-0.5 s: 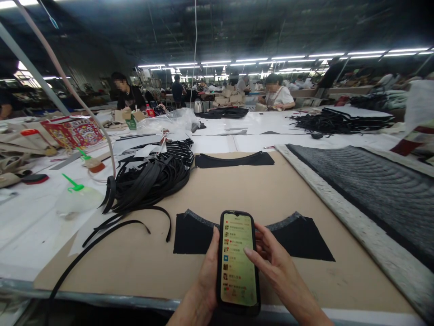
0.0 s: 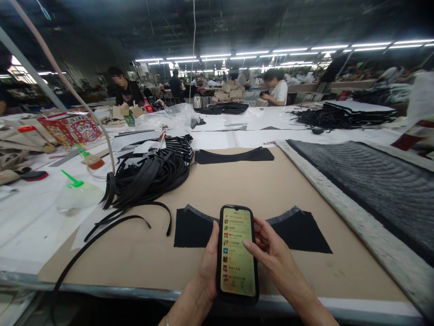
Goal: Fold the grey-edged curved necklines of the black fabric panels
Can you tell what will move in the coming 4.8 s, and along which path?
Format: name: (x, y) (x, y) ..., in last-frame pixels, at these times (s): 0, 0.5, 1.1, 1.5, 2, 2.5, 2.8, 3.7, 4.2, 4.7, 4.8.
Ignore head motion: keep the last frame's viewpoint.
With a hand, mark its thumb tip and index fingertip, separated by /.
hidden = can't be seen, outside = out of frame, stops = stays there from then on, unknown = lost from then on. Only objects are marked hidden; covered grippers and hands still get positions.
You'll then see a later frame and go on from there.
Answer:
right hand: (246, 238)/(248, 218) (248, 230)/(248, 219) (240, 277)/(249, 237) (234, 275)/(255, 235) (233, 276)/(255, 235) (239, 269)/(255, 236) (241, 264)/(252, 235) (240, 270)/(255, 235) (246, 263)/(254, 236) (249, 261)/(252, 236) (250, 260)/(253, 237)

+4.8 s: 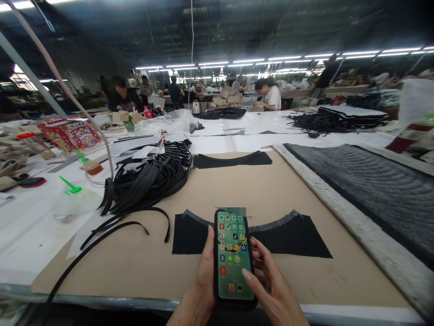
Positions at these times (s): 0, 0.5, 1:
smartphone in black case: (234, 257) (235, 256) (245, 260)
left hand: (214, 227)/(251, 242) (215, 228)/(250, 243) (224, 226)/(259, 239)
right hand: (249, 266)/(252, 242) (247, 256)/(252, 237) (264, 251)/(259, 236)

